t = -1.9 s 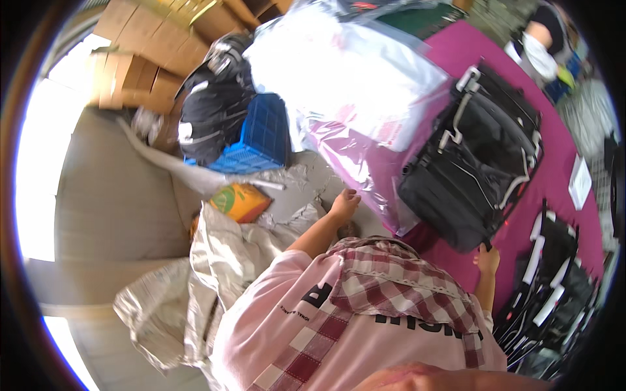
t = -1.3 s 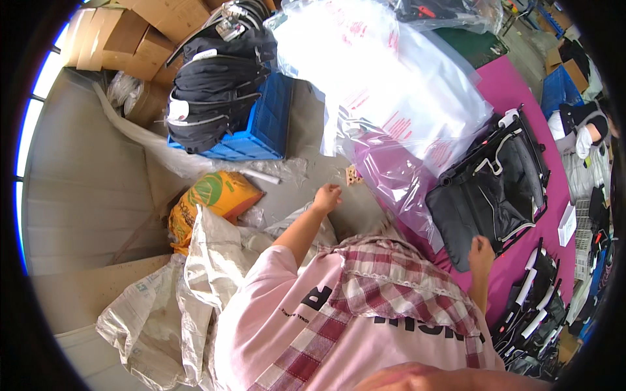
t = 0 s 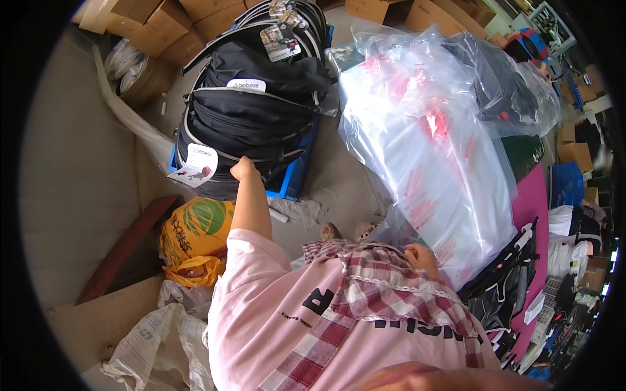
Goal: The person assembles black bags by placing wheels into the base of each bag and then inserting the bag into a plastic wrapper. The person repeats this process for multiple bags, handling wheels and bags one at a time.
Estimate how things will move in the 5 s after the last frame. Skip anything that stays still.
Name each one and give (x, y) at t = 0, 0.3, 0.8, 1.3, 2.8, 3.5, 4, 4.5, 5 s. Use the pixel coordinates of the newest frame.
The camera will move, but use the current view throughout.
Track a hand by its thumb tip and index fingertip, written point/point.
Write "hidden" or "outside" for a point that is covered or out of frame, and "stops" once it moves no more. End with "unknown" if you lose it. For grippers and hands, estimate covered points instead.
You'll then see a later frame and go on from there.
black fabric canopy with tag: (249, 119) (252, 125) (451, 200) (507, 244) (488, 318) (483, 303) (487, 290) (489, 293) (496, 300)
left hand: (245, 152)/(239, 163) (251, 93)/(248, 93) (495, 252)/(493, 246) (462, 289)/(470, 285) (509, 300)/(519, 273) (470, 304)/(482, 284) (497, 286)/(509, 280) (480, 306)/(492, 309) (480, 329)/(494, 327)
right hand: (406, 252)/(408, 248) (411, 254)/(412, 250) (467, 269)/(467, 263) (508, 294)/(503, 278) (487, 352)/(493, 353) (478, 338)/(488, 333) (496, 311)/(505, 308) (447, 363)/(457, 364) outside

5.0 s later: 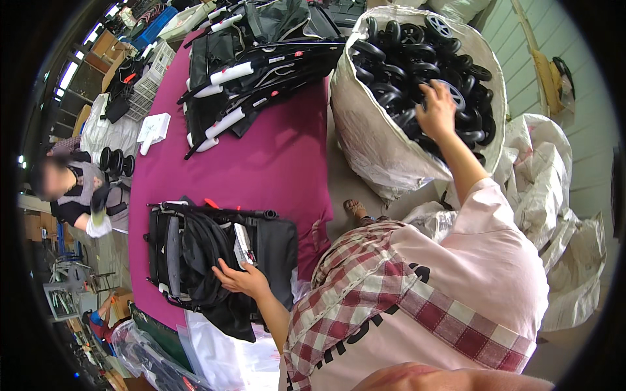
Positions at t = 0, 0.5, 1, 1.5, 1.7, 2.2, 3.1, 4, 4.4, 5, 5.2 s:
folded black stroller frame: (220, 254) (220, 254) (220, 254) (220, 254) (220, 254) (220, 254) (220, 254) (220, 254) (220, 254) (197, 247) (197, 246)
black double wheel: (440, 96) (385, 56) (336, 93) (341, 92) (336, 91) (343, 96) (231, 323) (181, 276) (158, 269) stops
black double wheel: hidden hidden (365, 56) (365, 56) (365, 56) (360, 54) (239, 250) (180, 242) (153, 236) stops
left hand: (243, 260)/(220, 257) (268, 204)/(247, 194) (267, 248)/(247, 246) (266, 282)/(250, 281) (275, 280)/(259, 280) (275, 264)/(260, 262) (240, 320)/(235, 322) (200, 275)/(182, 276) (231, 308)/(218, 316) (237, 304)/(246, 301) (237, 299)/(246, 301)
right hand: (424, 110)/(427, 89) (401, 46)/(397, 41) (349, 92)/(351, 79) (356, 91)/(363, 83) (350, 86)/(353, 80) (353, 79)/(343, 56) (229, 243)/(218, 232) (197, 248)/(178, 238) (222, 210)/(221, 199) (245, 206)/(253, 197) (249, 203)/(257, 193)

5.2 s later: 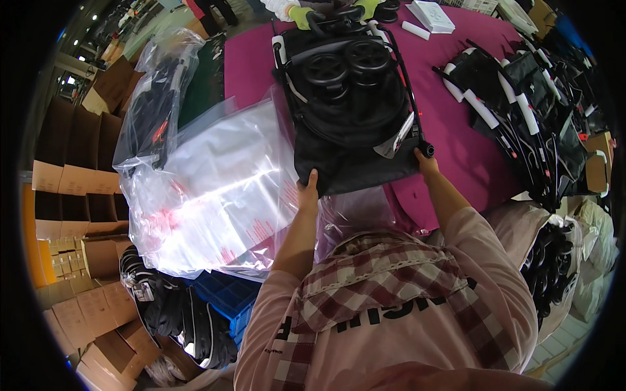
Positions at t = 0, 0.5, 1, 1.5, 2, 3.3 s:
folded black stroller frame: (350, 103) (354, 105) (347, 97) (341, 91) stops
left hand: (315, 169)/(308, 175) (314, 175)/(300, 175) (322, 187)/(318, 166) (313, 183)/(292, 165) (288, 207)/(274, 196) (283, 226)/(282, 226)
right hand: (414, 149)/(421, 152) (417, 144)/(427, 146) (423, 158)/(420, 135) (417, 147)/(428, 128) (390, 192)/(394, 186) (355, 198)/(363, 210)

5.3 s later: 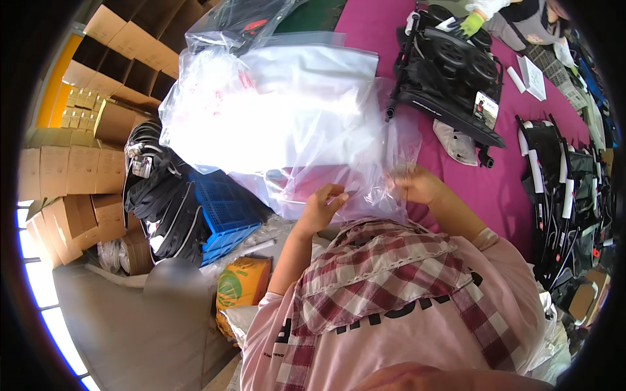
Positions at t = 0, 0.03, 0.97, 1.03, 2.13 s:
clear plastic bag: (313, 166) (313, 165) (318, 154) (319, 152) (314, 157)
left hand: (347, 198)/(344, 191) (351, 197)/(349, 192) (330, 183)/(318, 161) (345, 182)/(333, 157) (303, 207)/(316, 205)
right hand: (391, 174)/(385, 171) (393, 181)/(387, 177) (386, 185)/(392, 196) (364, 212)/(375, 218) (423, 110)/(420, 106)

